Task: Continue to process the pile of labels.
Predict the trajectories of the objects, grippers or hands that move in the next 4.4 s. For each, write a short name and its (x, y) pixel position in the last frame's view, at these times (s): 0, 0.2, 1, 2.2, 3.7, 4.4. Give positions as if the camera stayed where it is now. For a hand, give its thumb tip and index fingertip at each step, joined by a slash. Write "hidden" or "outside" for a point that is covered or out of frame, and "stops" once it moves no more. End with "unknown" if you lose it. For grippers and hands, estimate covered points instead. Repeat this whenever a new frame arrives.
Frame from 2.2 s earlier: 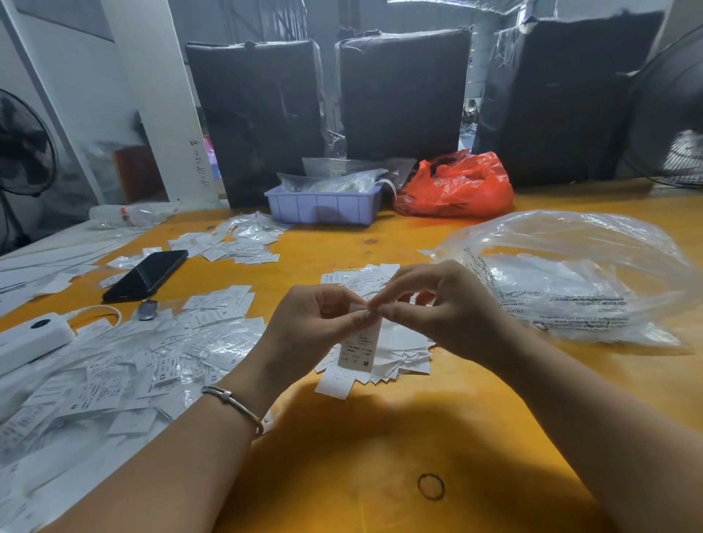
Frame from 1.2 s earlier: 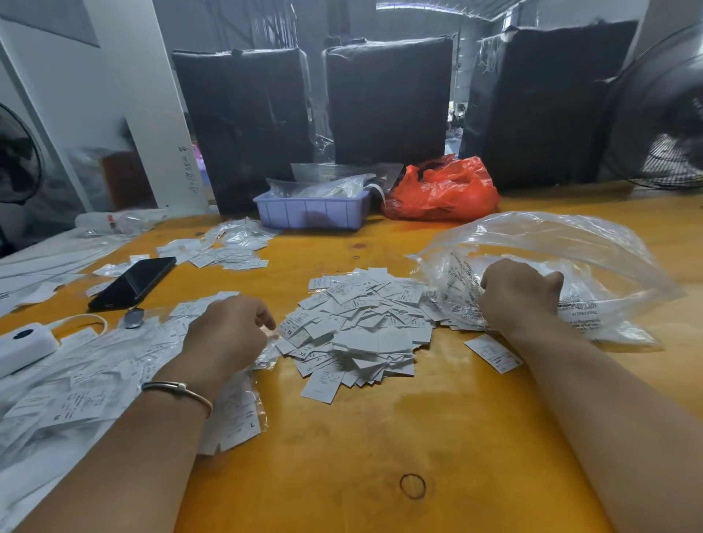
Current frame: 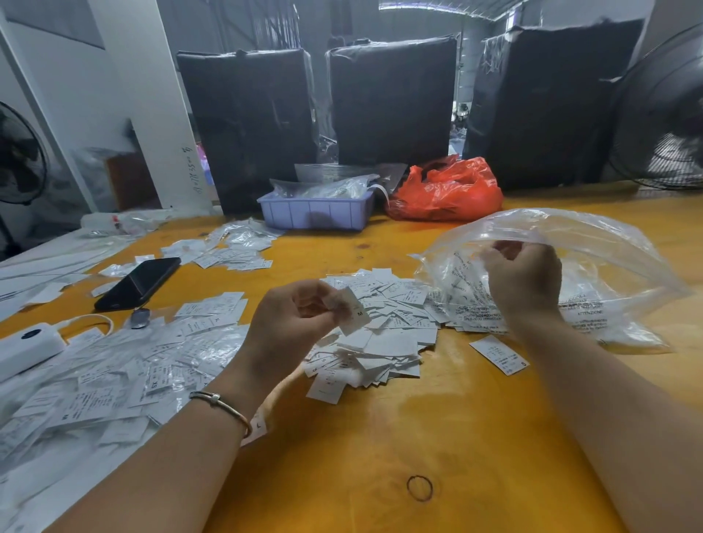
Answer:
white printed label: (349, 311) (356, 311) (357, 312) (384, 283) (394, 253) (384, 299)
small clear plastic sleeve: hidden (414, 287) (391, 308) (369, 317) (370, 315) (373, 335)
left hand: (348, 314)/(347, 310) (363, 312)/(360, 311) (355, 311)/(365, 309) (357, 303)/(355, 304) (368, 320)/(364, 316) (372, 322)/(369, 324)
right hand: (489, 248)/(489, 250) (426, 258)/(430, 251) (394, 258)/(382, 280) (391, 274)/(399, 278) (389, 265)/(404, 202) (387, 290)/(360, 259)

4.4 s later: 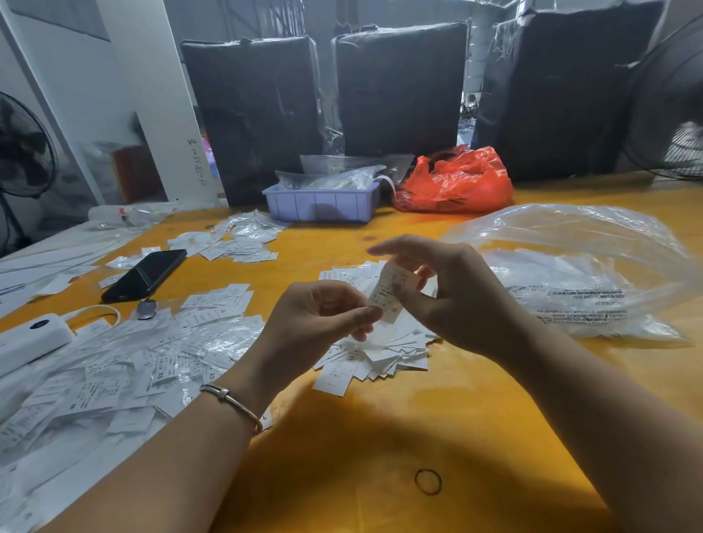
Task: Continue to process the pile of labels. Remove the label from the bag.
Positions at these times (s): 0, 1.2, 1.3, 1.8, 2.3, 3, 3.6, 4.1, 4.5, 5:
white printed label: (391, 290) (289, 322) hidden hidden hidden hidden hidden hidden hidden hidden
small clear plastic sleeve: (380, 327) (287, 329) hidden hidden hidden hidden hidden hidden hidden hidden
white printed label: hidden hidden hidden hidden hidden (351, 314) (376, 321) (380, 322) (374, 325) (389, 291)
small clear plastic sleeve: hidden hidden hidden hidden hidden hidden (396, 305) (378, 300) (372, 305) (363, 305)
left hand: (379, 314)/(376, 316) (294, 288)/(304, 299) (267, 298)/(270, 311) (275, 310)/(281, 302) (367, 332)/(370, 312) (339, 303)/(343, 300) (370, 316)/(371, 310) (370, 318)/(377, 310) (368, 310)/(369, 300) (359, 302)/(347, 266)
right hand: (395, 282)/(367, 249) (466, 270)/(454, 279) (494, 269)/(480, 271) (505, 284)/(520, 281) (511, 279)/(508, 280) (485, 260)/(484, 258) (396, 323)/(394, 300) (390, 305)/(380, 287) (370, 308)/(377, 310) (389, 289)/(406, 285)

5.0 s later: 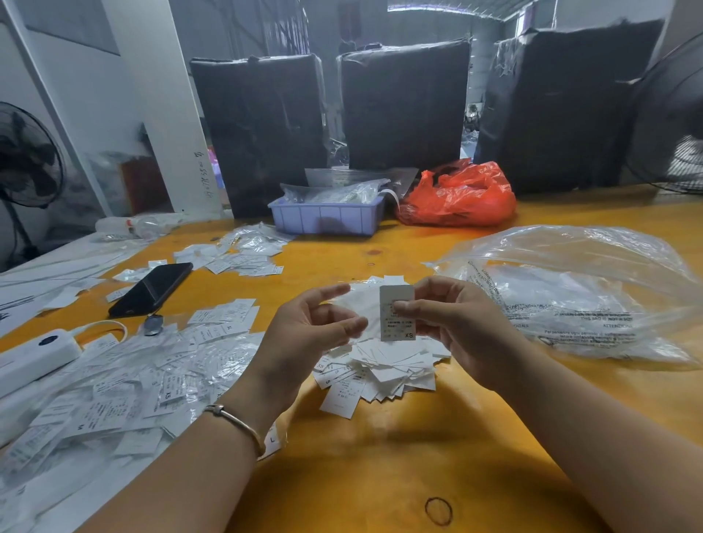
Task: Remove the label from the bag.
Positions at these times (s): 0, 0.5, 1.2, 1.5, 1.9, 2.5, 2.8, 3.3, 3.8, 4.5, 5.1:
white printed label: (398, 312) (408, 299) (411, 305) (389, 331) (393, 345) (409, 299) (426, 281) (409, 290) (411, 296) (402, 330) (387, 340)
small clear plastic sleeve: (371, 326) (376, 314) (382, 325) (370, 329) (374, 335) (377, 338) (379, 329) (384, 335) (387, 337) (386, 352) (384, 346)
left hand: (367, 323)/(354, 285) (366, 312)/(365, 318) (370, 319)/(372, 318) (367, 312)/(360, 322) (375, 324)/(365, 328) (370, 330)/(369, 334) (371, 321)/(359, 324) (378, 328)/(365, 329) (381, 330)/(372, 331) (386, 338)/(379, 344) (393, 336)/(383, 345)
right hand: (397, 310)/(414, 306) (404, 296)/(415, 289) (408, 301)/(399, 263) (387, 305)/(372, 330) (379, 330)/(377, 340) (400, 304)/(392, 298) (418, 293)/(425, 225) (403, 297)/(398, 230) (404, 299)/(390, 251) (392, 318)/(376, 304) (393, 319)/(390, 297)

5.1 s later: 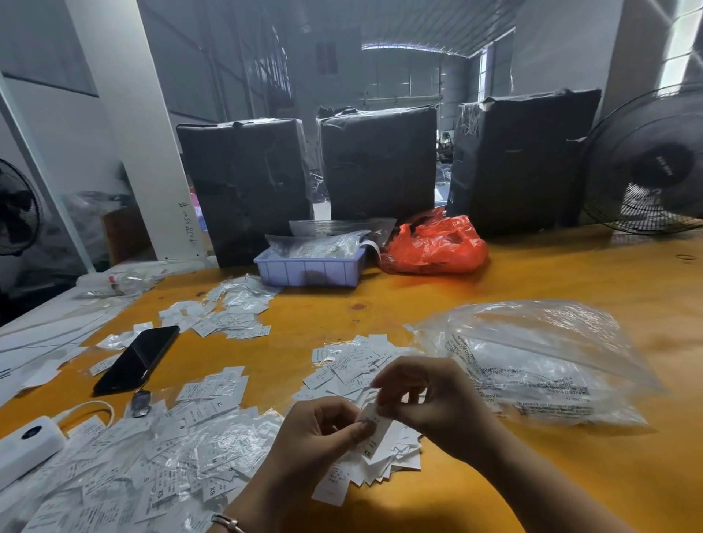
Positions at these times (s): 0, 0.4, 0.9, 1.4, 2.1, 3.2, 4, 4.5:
white printed label: (373, 429) (365, 422) (362, 429) (322, 421) hidden hidden hidden hidden
small clear plastic sleeve: (371, 434) (364, 426) (360, 431) (322, 423) hidden hidden hidden hidden
white printed label: hidden hidden hidden hidden hidden (372, 409) (384, 424) (360, 398)
left hand: (379, 424)/(370, 431) (374, 414)/(368, 419) (374, 411)/(368, 391) (327, 394)/(315, 399) (304, 397)/(307, 404) (364, 415)/(367, 421) (363, 419)/(365, 430) (340, 399)/(353, 414)
right hand: (378, 406)/(374, 386) (379, 402)/(374, 381) (385, 391)/(372, 378) (420, 384)/(408, 375) (375, 419)/(374, 419) (370, 415)/(383, 409) (373, 420)/(389, 412) (383, 427)/(377, 390)

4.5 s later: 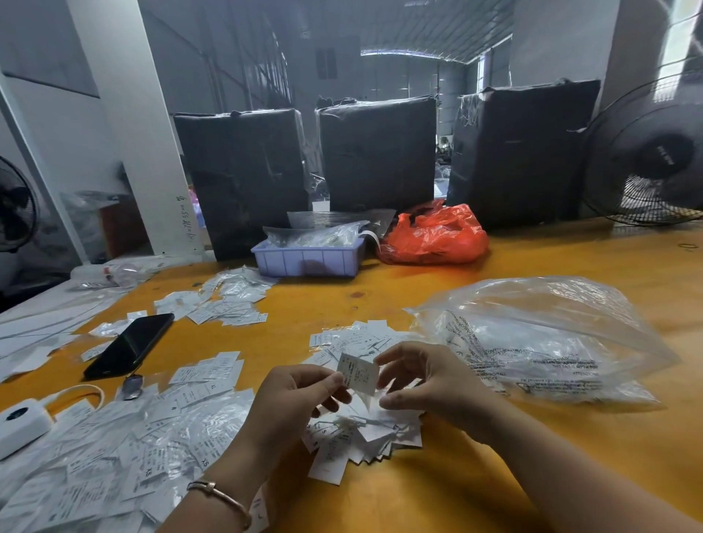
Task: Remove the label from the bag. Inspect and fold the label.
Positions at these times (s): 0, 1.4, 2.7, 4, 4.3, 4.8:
white printed label: (358, 374) (356, 403) (362, 390) (388, 343) (384, 376) (381, 389)
small clear plastic sleeve: hidden hidden (382, 372) (360, 363) (362, 372) (365, 380)
left hand: (337, 375)/(351, 389) (340, 395)/(344, 382) (366, 389)/(356, 389) (346, 367)/(351, 360) (354, 376)/(339, 330) (361, 390)/(353, 347)
right hand: (382, 403)/(376, 367) (500, 341)/(488, 335) (388, 381)/(399, 351) (395, 341)/(393, 342) (385, 368)/(370, 372) (374, 377)/(369, 385)

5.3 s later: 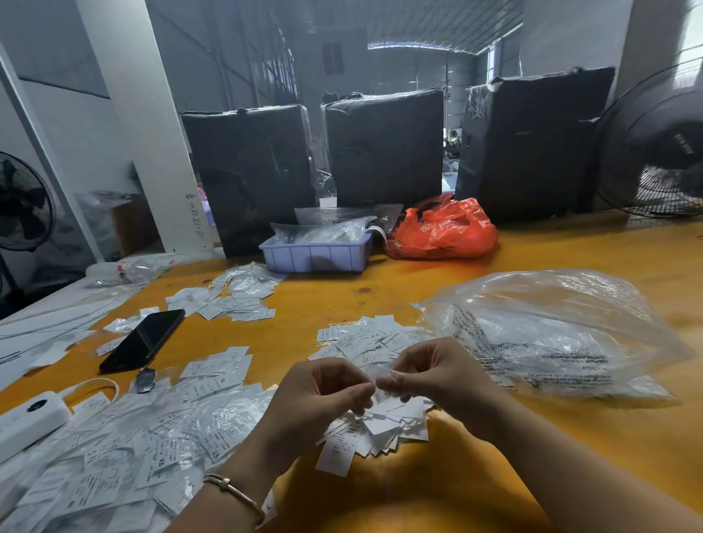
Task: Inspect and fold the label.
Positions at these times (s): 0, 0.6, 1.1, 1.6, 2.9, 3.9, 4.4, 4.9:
white printed label: (387, 385) (384, 364) (396, 333) (385, 349) (396, 371) (401, 330) (384, 342) (389, 335)
small clear plastic sleeve: (372, 390) (379, 397) (378, 400) (381, 399) (382, 408) (379, 394) stops
right hand: (375, 384)/(385, 387) (382, 364)/(380, 364) (396, 336)/(403, 336) (386, 350)/(396, 353) (407, 368)/(399, 370) (410, 327)/(392, 312) (391, 342)/(382, 314) (404, 331)/(391, 282)

